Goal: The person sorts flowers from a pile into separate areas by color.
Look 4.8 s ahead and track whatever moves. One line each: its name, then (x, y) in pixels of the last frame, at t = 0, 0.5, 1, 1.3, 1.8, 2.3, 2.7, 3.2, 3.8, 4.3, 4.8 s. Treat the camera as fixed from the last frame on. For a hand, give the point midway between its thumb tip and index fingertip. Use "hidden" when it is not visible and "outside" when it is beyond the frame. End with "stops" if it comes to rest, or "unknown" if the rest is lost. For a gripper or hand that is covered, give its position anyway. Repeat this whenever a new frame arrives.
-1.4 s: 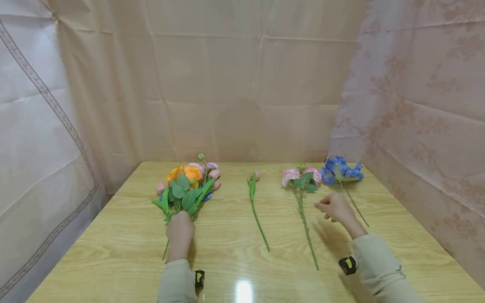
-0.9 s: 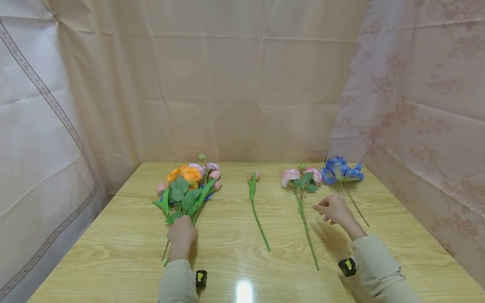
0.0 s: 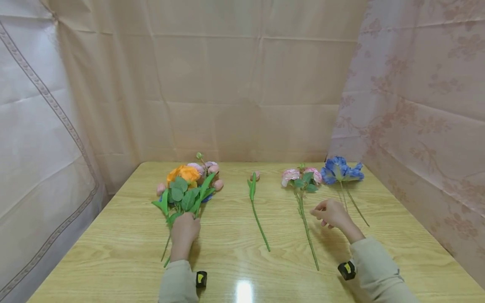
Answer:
pink tulip: (199, 200) (203, 190) (203, 187) (216, 190) (239, 194) (247, 196) (248, 201) (255, 210) (257, 216) stops
left hand: (199, 222) (205, 215) (214, 211) (224, 214) (247, 221) (252, 222) (252, 220) (255, 225) (256, 226) (256, 228) (251, 226)
right hand: (313, 213) (311, 214) (305, 214) (292, 218) (253, 240) (251, 240) (253, 239) (260, 240) stops

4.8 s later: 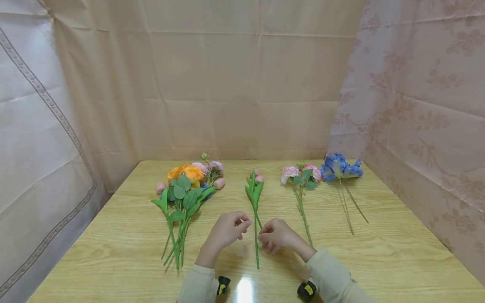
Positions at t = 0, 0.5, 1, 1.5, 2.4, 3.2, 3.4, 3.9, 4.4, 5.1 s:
pink tulip: (191, 210) (191, 210) (191, 210) (191, 210) (191, 211) (190, 209) (190, 209) (190, 206) (187, 196) (194, 196)
left hand: (251, 223) (219, 209) (180, 217) (183, 223) (185, 227) (184, 230) (184, 229) (182, 225) (184, 217) (189, 210)

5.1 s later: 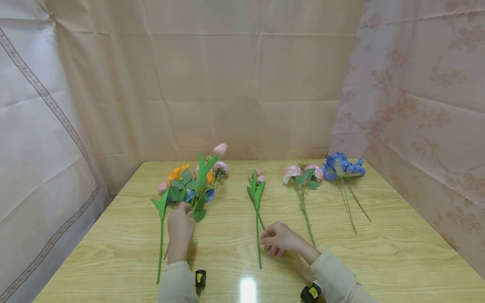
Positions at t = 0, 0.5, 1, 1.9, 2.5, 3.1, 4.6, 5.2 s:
pink tulip: (196, 196) (209, 189) (233, 192) (256, 198) (258, 201) (265, 209) (264, 218) (264, 218)
left hand: (191, 210) (207, 206) (234, 211) (257, 224) (259, 223) (259, 225) (228, 215) (191, 227)
right hand: (261, 241) (260, 241) (256, 237) (253, 238) (261, 233) (270, 236) (269, 242) (267, 242)

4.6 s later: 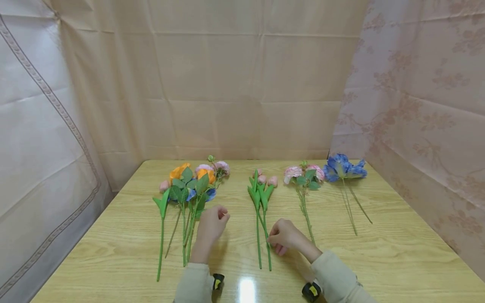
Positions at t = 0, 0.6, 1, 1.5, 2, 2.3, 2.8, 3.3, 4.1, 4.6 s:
orange rose: (195, 210) (195, 210) (194, 211) (186, 200) (191, 192) (214, 189) (239, 194) (244, 199) (238, 203) (237, 214)
left hand: (229, 214) (192, 226) (191, 227) (188, 221) (199, 211) (221, 210) (244, 218) (246, 222) (240, 215) (232, 217)
right hand: (269, 242) (267, 241) (267, 241) (268, 242) (267, 238) (259, 232) (246, 234) (245, 238) (235, 228) (239, 238)

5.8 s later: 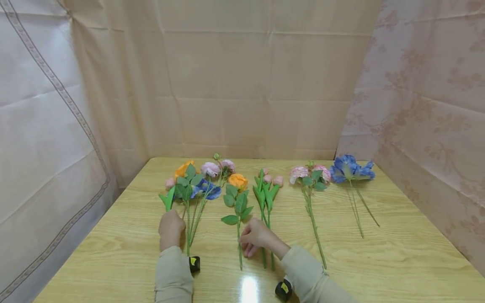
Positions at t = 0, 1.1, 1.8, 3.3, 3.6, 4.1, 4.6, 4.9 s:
orange rose: (188, 208) (177, 204) (179, 201) (189, 181) (197, 175) (220, 177) (234, 186) (236, 188)
blue iris: (185, 207) (183, 197) (186, 199) (192, 203) stops
left hand: (179, 224) (183, 219) (183, 209) (188, 198) (197, 196) (222, 204) (237, 210) (238, 210)
right hand: (240, 243) (239, 245) (238, 245) (237, 243) (236, 238) (227, 232) (232, 233) (234, 233)

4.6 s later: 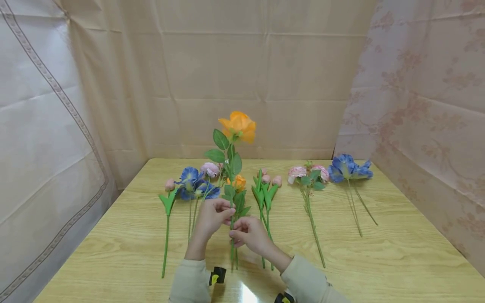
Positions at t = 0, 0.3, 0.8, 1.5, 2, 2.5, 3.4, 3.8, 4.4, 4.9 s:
orange rose: (231, 185) (234, 187) (235, 200) (238, 214) (243, 216) stops
blue iris: (190, 203) (190, 203) (190, 203) (190, 203) (190, 203) (190, 203) (190, 203) (190, 205) (191, 199) (198, 192)
left hand: (235, 209) (236, 209) (228, 209) (228, 211) (228, 213) (223, 212) (192, 221) (189, 224) (190, 220) (203, 209)
right hand: (230, 232) (232, 233) (236, 238) (239, 244) (241, 246) (245, 245) (246, 242) (248, 242) (251, 241) (253, 241)

